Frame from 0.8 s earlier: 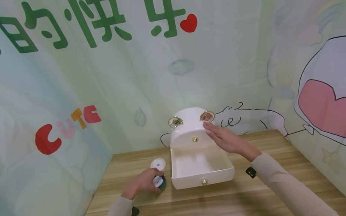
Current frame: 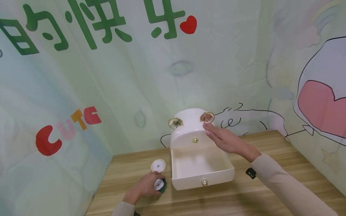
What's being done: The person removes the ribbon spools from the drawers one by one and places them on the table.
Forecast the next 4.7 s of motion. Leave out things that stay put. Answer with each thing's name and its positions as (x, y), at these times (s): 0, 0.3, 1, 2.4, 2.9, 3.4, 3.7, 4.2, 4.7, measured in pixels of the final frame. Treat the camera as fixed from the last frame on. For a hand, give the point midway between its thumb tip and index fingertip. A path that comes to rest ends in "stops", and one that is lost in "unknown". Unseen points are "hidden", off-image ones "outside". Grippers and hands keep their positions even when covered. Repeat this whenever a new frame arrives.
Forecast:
white rectangular drawer with gold knob: (202, 169) (202, 169) (202, 169) (201, 168) (201, 168) (200, 164) (198, 160) (197, 156) (195, 153)
left hand: (158, 185) (158, 184) (159, 170) (198, 183) (198, 181) (195, 175) (194, 168) (193, 160) (191, 154)

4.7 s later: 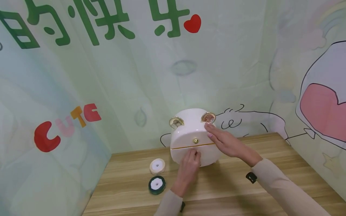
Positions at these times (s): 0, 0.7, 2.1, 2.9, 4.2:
left hand: (191, 154) (191, 152) (195, 163) stops

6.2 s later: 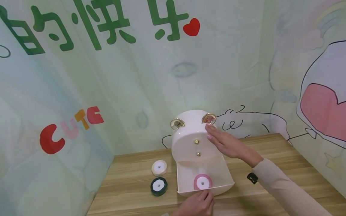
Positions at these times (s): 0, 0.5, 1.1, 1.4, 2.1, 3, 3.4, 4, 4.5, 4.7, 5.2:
pink ribbon spool: (203, 183) (203, 183) (203, 183) (203, 183) (203, 183) (205, 183) (205, 184) (203, 180) (201, 173) (198, 172) (185, 171)
left hand: (205, 199) (205, 200) (203, 187) (202, 178) (203, 179) (198, 186) (196, 186) (197, 183) (195, 175) (193, 174) (181, 171)

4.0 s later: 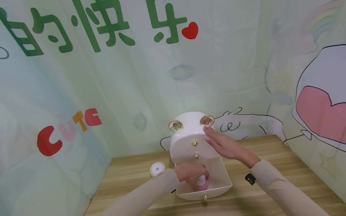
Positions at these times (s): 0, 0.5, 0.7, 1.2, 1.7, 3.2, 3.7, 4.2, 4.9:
pink ribbon spool: (202, 181) (200, 174) (197, 173) (183, 172) (166, 172) (138, 180) stops
left hand: (196, 184) (194, 176) (191, 175) (179, 172) (162, 173) (135, 178) (135, 178) (135, 177) (142, 165)

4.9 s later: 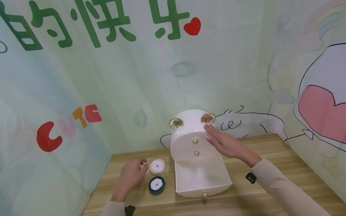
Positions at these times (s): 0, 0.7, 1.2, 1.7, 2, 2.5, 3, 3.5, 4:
white curved drawer with gold knob: (202, 177) (202, 177) (202, 177) (203, 177) (203, 177) (203, 176) (200, 171) (198, 166) (198, 163)
left hand: (142, 163) (173, 176) (194, 197) (204, 198) (203, 196) (201, 193) (197, 180) (194, 172) (192, 166)

